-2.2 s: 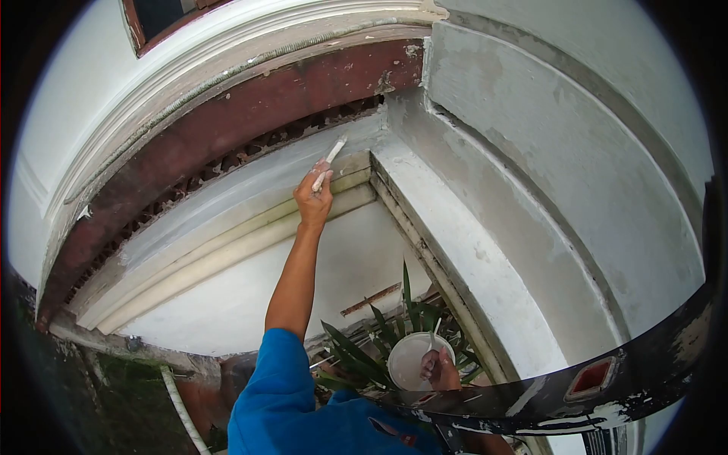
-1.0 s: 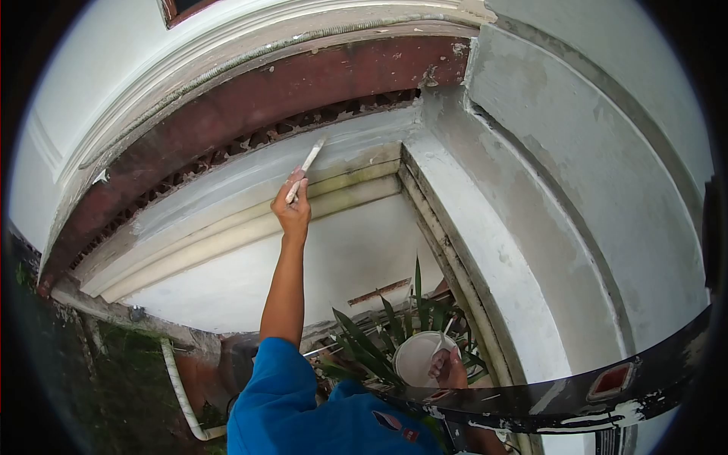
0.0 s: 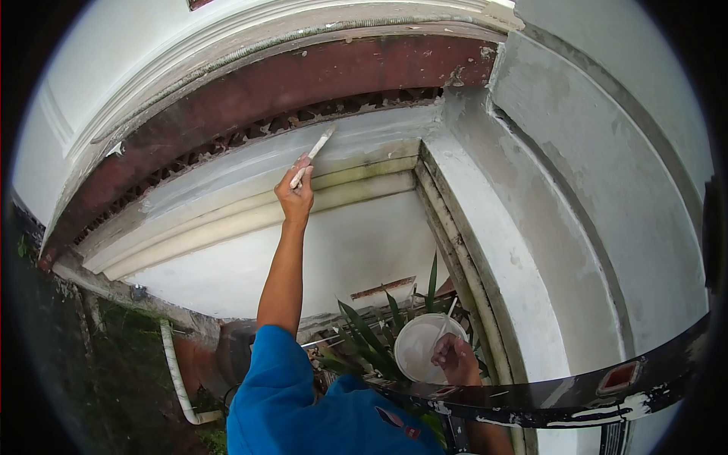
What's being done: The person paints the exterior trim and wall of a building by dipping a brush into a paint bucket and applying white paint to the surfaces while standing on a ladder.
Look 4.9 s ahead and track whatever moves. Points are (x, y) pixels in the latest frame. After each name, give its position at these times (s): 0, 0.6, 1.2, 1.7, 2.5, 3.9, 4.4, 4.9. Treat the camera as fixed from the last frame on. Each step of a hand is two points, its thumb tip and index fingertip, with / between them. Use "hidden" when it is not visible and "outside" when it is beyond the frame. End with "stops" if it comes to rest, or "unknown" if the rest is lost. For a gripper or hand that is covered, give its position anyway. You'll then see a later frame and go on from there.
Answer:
white paintbrush: (314, 154) (272, 153) (352, 136) (263, 157) (359, 128) (393, 138) (226, 177) (281, 157)
left hand: (310, 168)/(307, 163) (267, 166)/(266, 160) (350, 146)/(348, 141) (259, 170)/(256, 165) (354, 136)/(350, 133) (391, 144)/(387, 141) (223, 185)/(221, 184) (295, 162)/(290, 160)

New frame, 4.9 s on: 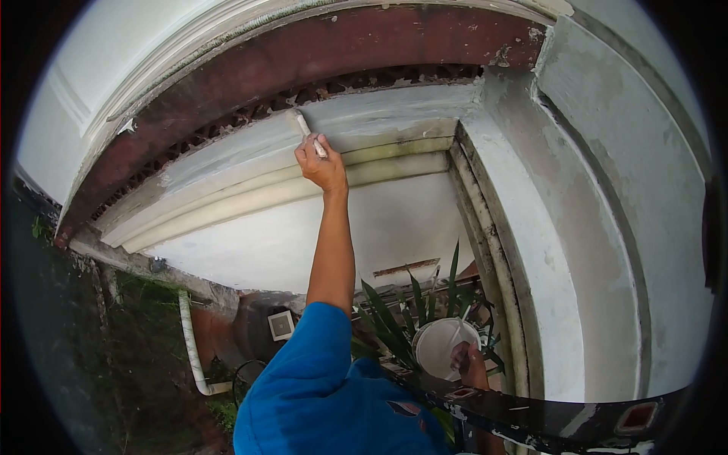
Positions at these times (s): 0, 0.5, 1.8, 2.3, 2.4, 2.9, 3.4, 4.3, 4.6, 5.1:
white paintbrush: (307, 131) (474, 110) (476, 105) (382, 110) (335, 123) (191, 179) (393, 125) (224, 158) (305, 147) (194, 171)
small white paint bucket: (446, 349) (462, 349) (462, 350) (461, 352) (457, 354) (441, 355) stops
left hand: (322, 137)/(317, 134) (476, 119)/(472, 114) (473, 113)/(470, 109) (378, 122)/(374, 117) (332, 134)/(328, 129) (196, 184)/(194, 183) (395, 136)/(391, 131) (223, 162)/(224, 156) (301, 156)/(299, 148) (194, 172)/(193, 168)
right hand: (478, 342)/(457, 357) (484, 341)/(465, 356) (481, 344)/(462, 357) (478, 347)/(459, 360) (476, 347)/(458, 360) (467, 346)/(448, 362) (466, 347)/(448, 362) (461, 348)/(446, 361) stops

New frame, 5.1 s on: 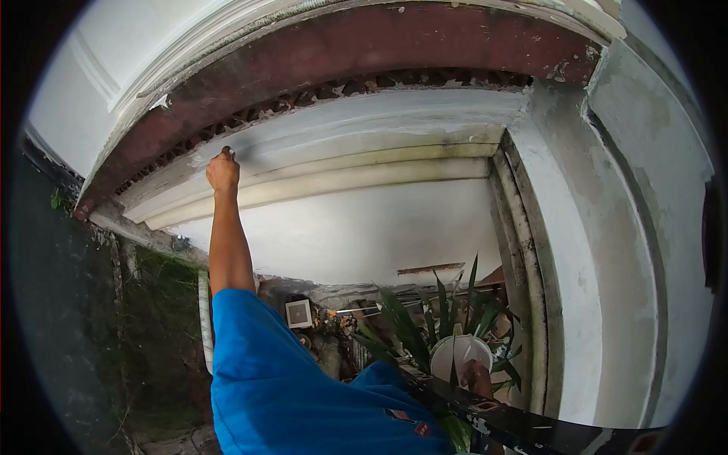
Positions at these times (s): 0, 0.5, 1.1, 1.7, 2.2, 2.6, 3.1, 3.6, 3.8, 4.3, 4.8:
white paintbrush: (229, 154) (456, 119) (282, 154) (374, 124) (302, 144) (361, 122) (287, 123) (504, 102) (479, 108) (261, 135) (495, 106)
left hand: (229, 155)/(228, 150) (459, 123)/(460, 115) (278, 154)/(274, 154) (354, 111)/(353, 117) (274, 139)/(272, 142) (340, 108)/(339, 117) (292, 124)/(283, 121) (508, 104)/(503, 99) (472, 91)/(467, 93) (257, 122)/(248, 124) (495, 112)/(491, 104)
right hand: (483, 360)/(464, 373) (485, 362)/(465, 375) (481, 362)/(464, 374) (485, 362)/(468, 374) (482, 361)/(466, 372) (478, 364)/(466, 372) (469, 369)/(462, 370) (470, 371)/(463, 370) (468, 371)/(463, 370) (467, 371)/(461, 374) (476, 364)/(463, 374)

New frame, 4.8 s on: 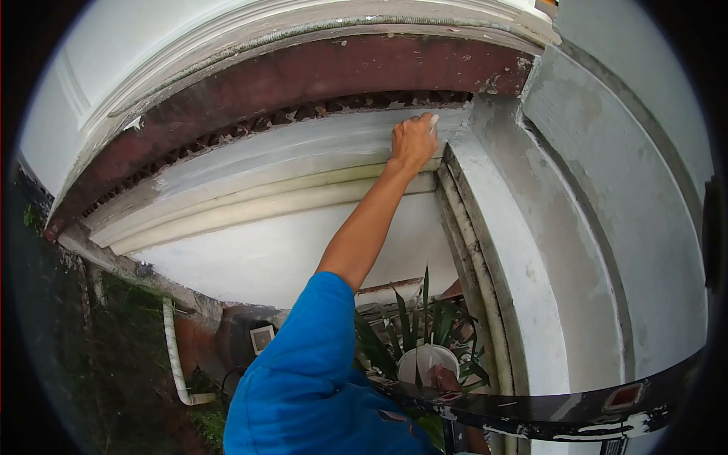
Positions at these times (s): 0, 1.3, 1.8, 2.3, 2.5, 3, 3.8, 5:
white paintbrush: (432, 123) (430, 273) (389, 164) (407, 160) (366, 158) (392, 275) (436, 328) (425, 327)
small white paint bucket: (428, 371) (450, 321) (446, 344) (446, 336) (444, 341) (442, 339) (449, 343) (451, 341)
left hand: (432, 128)/(428, 121) (423, 268)/(421, 263) (385, 167)/(380, 164) (397, 167)/(393, 162) (358, 165)/(354, 163) (376, 263)/(371, 255) (438, 333)/(443, 322) (421, 316)/(421, 311)
right hand: (439, 364)/(428, 376) (470, 310)/(459, 325) (463, 329)/(449, 347) (462, 329)/(448, 348) (458, 331)/(444, 349) (440, 331)/(441, 332) (445, 341)/(447, 324) (461, 336)/(456, 319)

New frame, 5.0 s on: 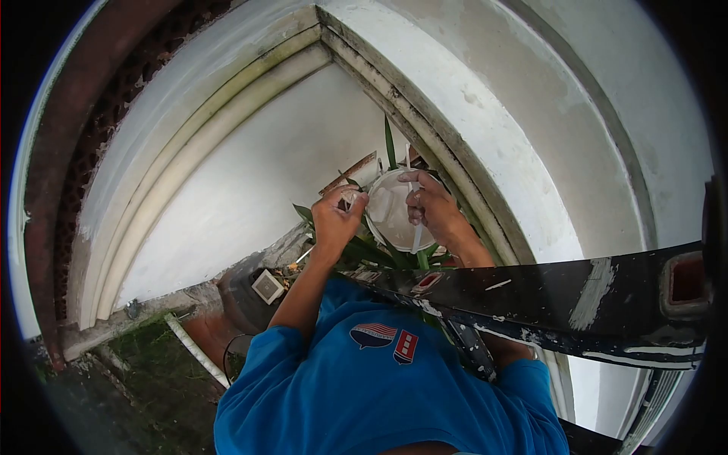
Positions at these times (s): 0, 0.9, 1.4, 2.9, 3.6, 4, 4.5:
white paintbrush: (371, 205) (382, 208) (345, 112) outside outside outside outside
small white paint bucket: (406, 210) (412, 210) (418, 213) (418, 221) (416, 220) (414, 221) (421, 223)
left hand: (361, 194)/(358, 189) (380, 219)/(383, 209) (324, 131)/(323, 121) outside outside outside/(309, 2) outside
right hand: (415, 200)/(401, 182) (423, 197)/(410, 184) (428, 205)/(417, 189) (423, 215)/(413, 203) (419, 214)/(410, 201) (414, 215)/(406, 202) (421, 216)/(412, 204)

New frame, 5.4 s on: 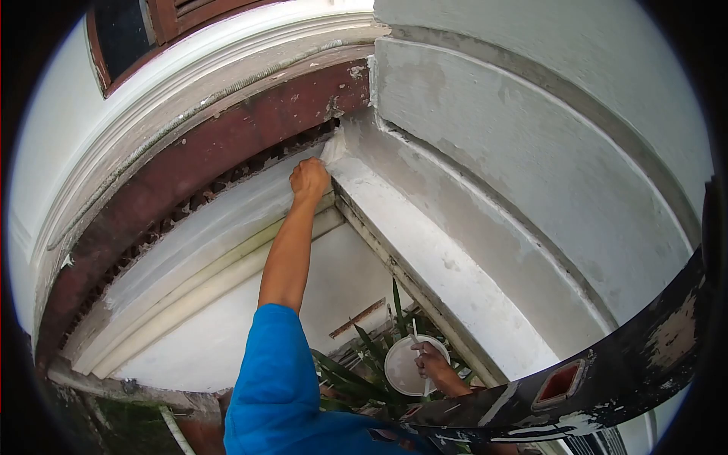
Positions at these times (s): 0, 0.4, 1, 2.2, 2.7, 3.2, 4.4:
white paintbrush: (325, 156) (307, 167) (344, 164) (398, 230) (349, 190) (340, 178) (319, 168)
left hand: (322, 164)/(316, 166) (303, 178)/(294, 179) (335, 168)/(333, 169) (385, 243)/(383, 247) (342, 197)/(342, 197) (332, 193)/(322, 199) (301, 174)/(303, 172)

